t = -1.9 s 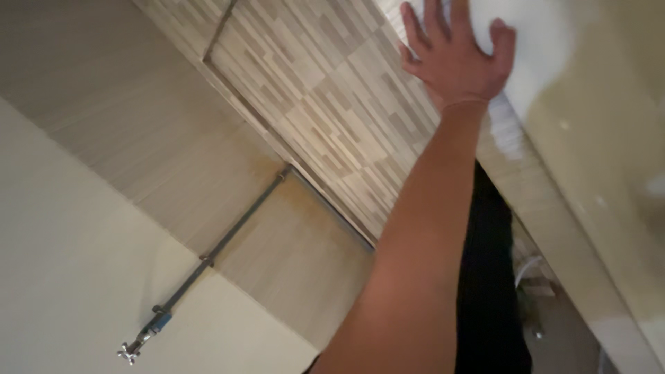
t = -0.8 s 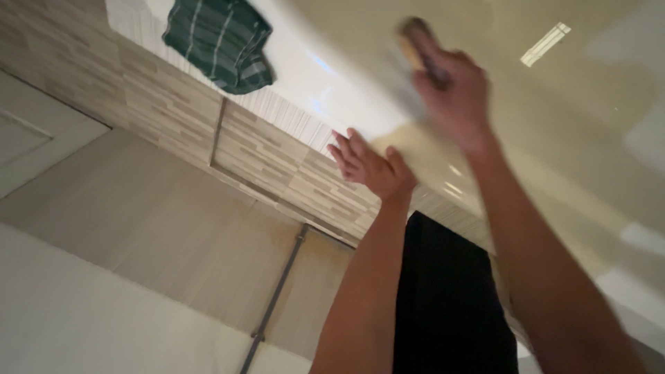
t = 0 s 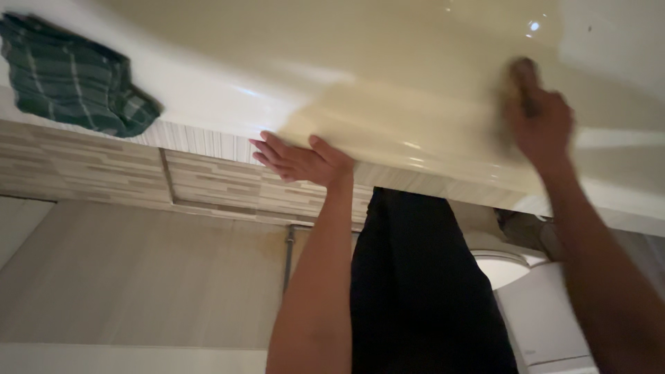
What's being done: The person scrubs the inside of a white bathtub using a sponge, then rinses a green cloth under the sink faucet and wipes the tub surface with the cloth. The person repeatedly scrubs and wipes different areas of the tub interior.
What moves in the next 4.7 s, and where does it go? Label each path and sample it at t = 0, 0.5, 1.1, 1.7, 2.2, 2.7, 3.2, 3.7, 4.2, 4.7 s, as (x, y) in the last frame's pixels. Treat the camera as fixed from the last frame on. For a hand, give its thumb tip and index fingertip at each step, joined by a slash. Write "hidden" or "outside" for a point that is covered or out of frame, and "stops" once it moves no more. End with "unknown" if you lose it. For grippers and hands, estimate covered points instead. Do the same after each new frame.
wooden scrub brush: (525, 88) (322, 60) (626, 178) (601, 147) outside outside outside outside outside outside
left hand: (309, 133)/(263, 132) (302, 138)/(253, 135) (298, 137)/(250, 134) (271, 132)/(227, 133) (329, 121)/(297, 117) (657, 120)/(649, 108) (645, 118)/(633, 120) (646, 113)/(632, 118) (654, 120)/(641, 122) (645, 114)/(630, 119)
right hand: (508, 97)/(519, 66) (331, 90)/(318, 47) (601, 187)/(624, 170) (584, 163)/(604, 145) outside outside outside outside outside outside

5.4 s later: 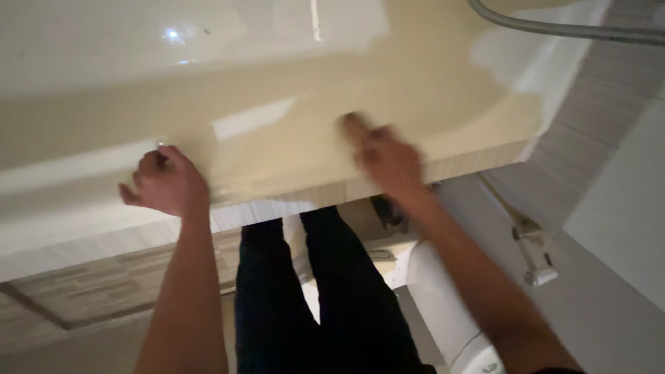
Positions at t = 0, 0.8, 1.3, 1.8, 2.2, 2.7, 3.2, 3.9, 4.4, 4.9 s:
wooden scrub brush: (359, 135) (562, 97) (552, 125) (484, 118) (344, 103) (334, 188) (245, 187) (248, 191) (177, 217) (182, 176)
left hand: (162, 146)/(170, 158) (160, 143)/(179, 161) (162, 146)/(177, 160) (159, 149)/(170, 158) (146, 160)/(162, 167) (139, 160)/(154, 167) (136, 157)/(153, 165) (128, 201)/(87, 180) unknown
right hand: (364, 153)/(363, 139) (547, 91)/(578, 82) (538, 121)/(569, 108) (469, 126)/(485, 101) (344, 116)/(330, 94) (340, 204)/(325, 200) (268, 203)/(241, 201) (264, 204)/(234, 199) (193, 229)/(164, 222) (199, 186)/(170, 169)

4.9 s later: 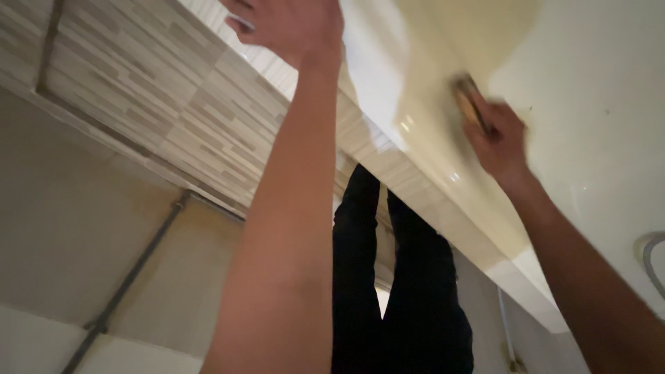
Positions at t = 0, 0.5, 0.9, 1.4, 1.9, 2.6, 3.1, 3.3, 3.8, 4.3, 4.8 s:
wooden scrub brush: (473, 106) (444, 41) (524, 147) outside (532, 159) (417, 35) (530, 164) (505, 141) (490, 105) (489, 119) (419, 46)
left hand: outside outside outside outside outside outside outside outside (341, 36)/outside (341, 30)/outside (326, 2)/outside
right hand: (471, 124)/(474, 93) (436, 60)/(447, 18) (516, 140)/(526, 122) outside (520, 167)/(531, 141) (411, 63)/(412, 15) (522, 172)/(531, 148) (497, 157)/(510, 122) (483, 124)/(492, 80) (481, 132)/(489, 93) (407, 71)/(421, 3)

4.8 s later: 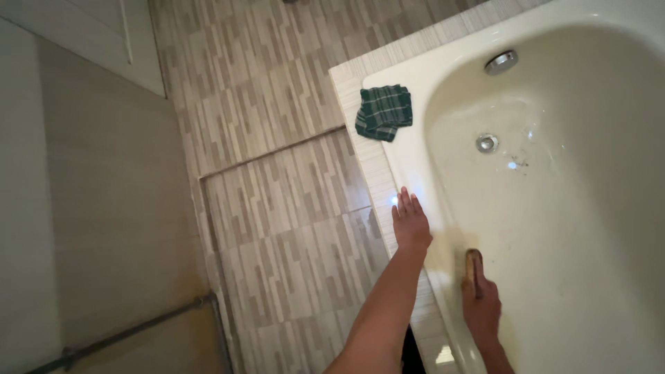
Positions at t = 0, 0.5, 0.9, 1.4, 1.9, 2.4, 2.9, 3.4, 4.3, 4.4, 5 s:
wooden scrub brush: (474, 274) (505, 304) (461, 267) (495, 313) (456, 274) (395, 234) (331, 145) (354, 70) (381, 42) (371, 55) (357, 58)
green plaid cloth: (383, 111) (383, 111) (383, 111) (383, 111) (383, 111) (383, 111) (383, 111) (383, 111) (383, 111) (383, 111) outside
left hand: (426, 233)/(410, 196) (416, 217)/(405, 191) (410, 225)/(395, 197) (414, 228)/(393, 192) (410, 231)/(398, 201) (280, 256)/(276, 263) (213, 170)/(211, 168) (267, 75)/(265, 73) (368, 16)/(373, 10) (372, 29)/(377, 16) (366, 3)/outside
right hand: (465, 284)/(479, 256) (495, 297)/(506, 276) (451, 277)/(461, 255) (485, 325)/(495, 305) (443, 284)/(467, 267) (388, 244)/(410, 225) (323, 158)/(352, 136) (340, 90)/(374, 74) (363, 48)/(384, 75) (356, 59)/(375, 88) (341, 62)/(357, 92)

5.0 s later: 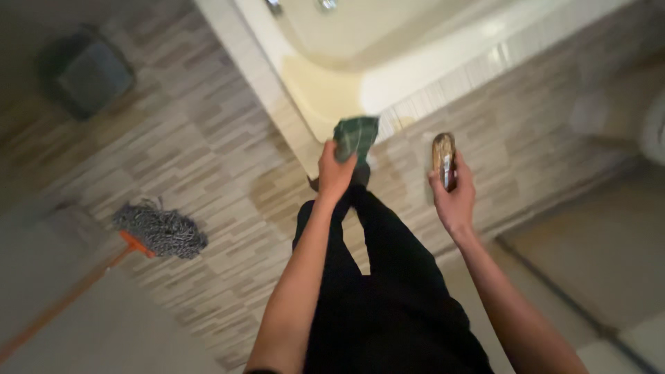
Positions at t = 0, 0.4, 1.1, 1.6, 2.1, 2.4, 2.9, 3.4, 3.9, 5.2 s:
wooden scrub brush: (445, 162) (405, 154) (207, 134) (16, 54) outside outside outside outside stops
green plaid cloth: (355, 138) (304, 157) (192, 159) (145, 148) (120, 124) (129, 95) (137, 64) (141, 67) (158, 74) outside
left hand: (353, 154)/(343, 146) (301, 221)/(257, 201) (88, 275)/(53, 258) outside outside outside outside outside outside unknown
right hand: (432, 173)/(457, 152) (396, 175)/(416, 137) (202, 168)/(212, 111) (35, 108)/(9, 5) outside outside outside outside outside outside

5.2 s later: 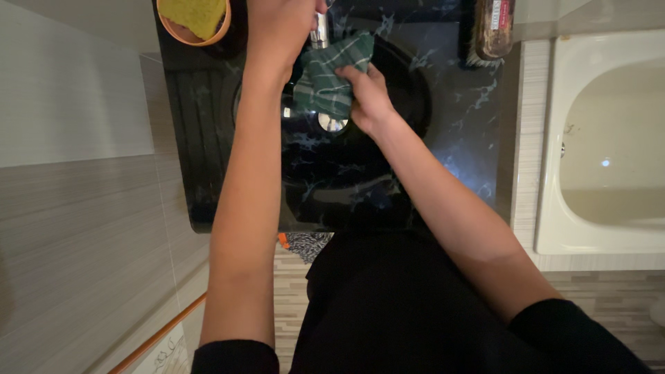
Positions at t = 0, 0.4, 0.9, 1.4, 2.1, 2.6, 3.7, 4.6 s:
green plaid cloth: (330, 75) (326, 72) (325, 82) (329, 78) (361, 68) (389, 85) (540, 339) outside
left hand: outside/(322, 2) (275, 33)/(278, 28) (310, 64)/(305, 65) (296, 59)/(302, 59) outside (351, 77)/(360, 90) (490, 270)/(489, 263) outside/(589, 349)
right hand: (342, 69)/(339, 58) (334, 69)/(334, 57) (324, 74)/(320, 65) (328, 69)/(323, 63) (361, 69)/(355, 60) (375, 82)/(379, 83) (543, 333)/(545, 327) outside

